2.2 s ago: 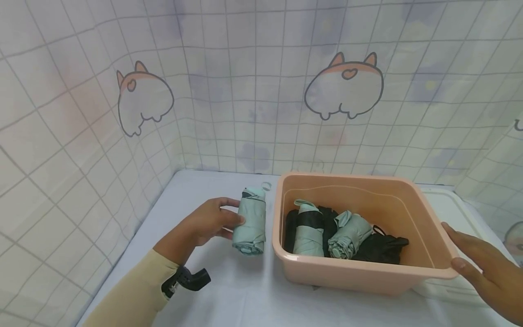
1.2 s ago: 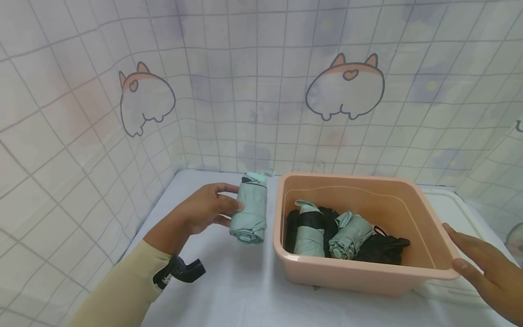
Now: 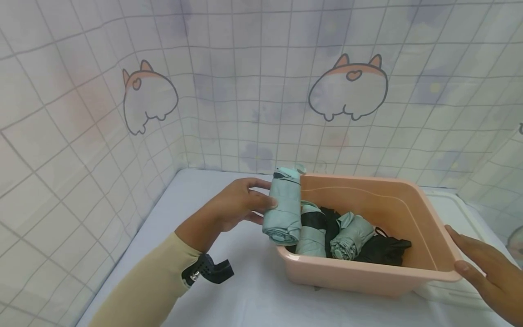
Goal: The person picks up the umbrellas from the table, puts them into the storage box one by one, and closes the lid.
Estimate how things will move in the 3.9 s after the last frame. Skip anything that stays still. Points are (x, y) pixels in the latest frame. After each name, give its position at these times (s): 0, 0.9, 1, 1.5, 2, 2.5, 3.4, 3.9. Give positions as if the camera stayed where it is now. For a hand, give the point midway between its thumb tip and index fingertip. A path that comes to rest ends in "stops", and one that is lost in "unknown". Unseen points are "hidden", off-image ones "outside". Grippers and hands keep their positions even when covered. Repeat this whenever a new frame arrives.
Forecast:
mint green folded umbrella: (284, 206) (306, 208) (308, 208) (316, 213) (333, 232) stops
left hand: (274, 194) (295, 195) (297, 195) (307, 199) (308, 198) (294, 196) (285, 260) (283, 261)

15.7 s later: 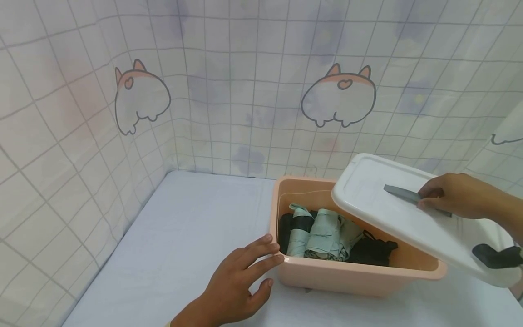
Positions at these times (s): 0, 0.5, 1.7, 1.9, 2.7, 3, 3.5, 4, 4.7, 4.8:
white box lid with gray handle: (417, 209) (410, 207) (388, 212) (384, 213) (371, 217) (365, 218) (358, 219) (352, 220) stops
right hand: (412, 202) (405, 201) (382, 207) (379, 208) (368, 211) (362, 212) (356, 215) (349, 214) stops

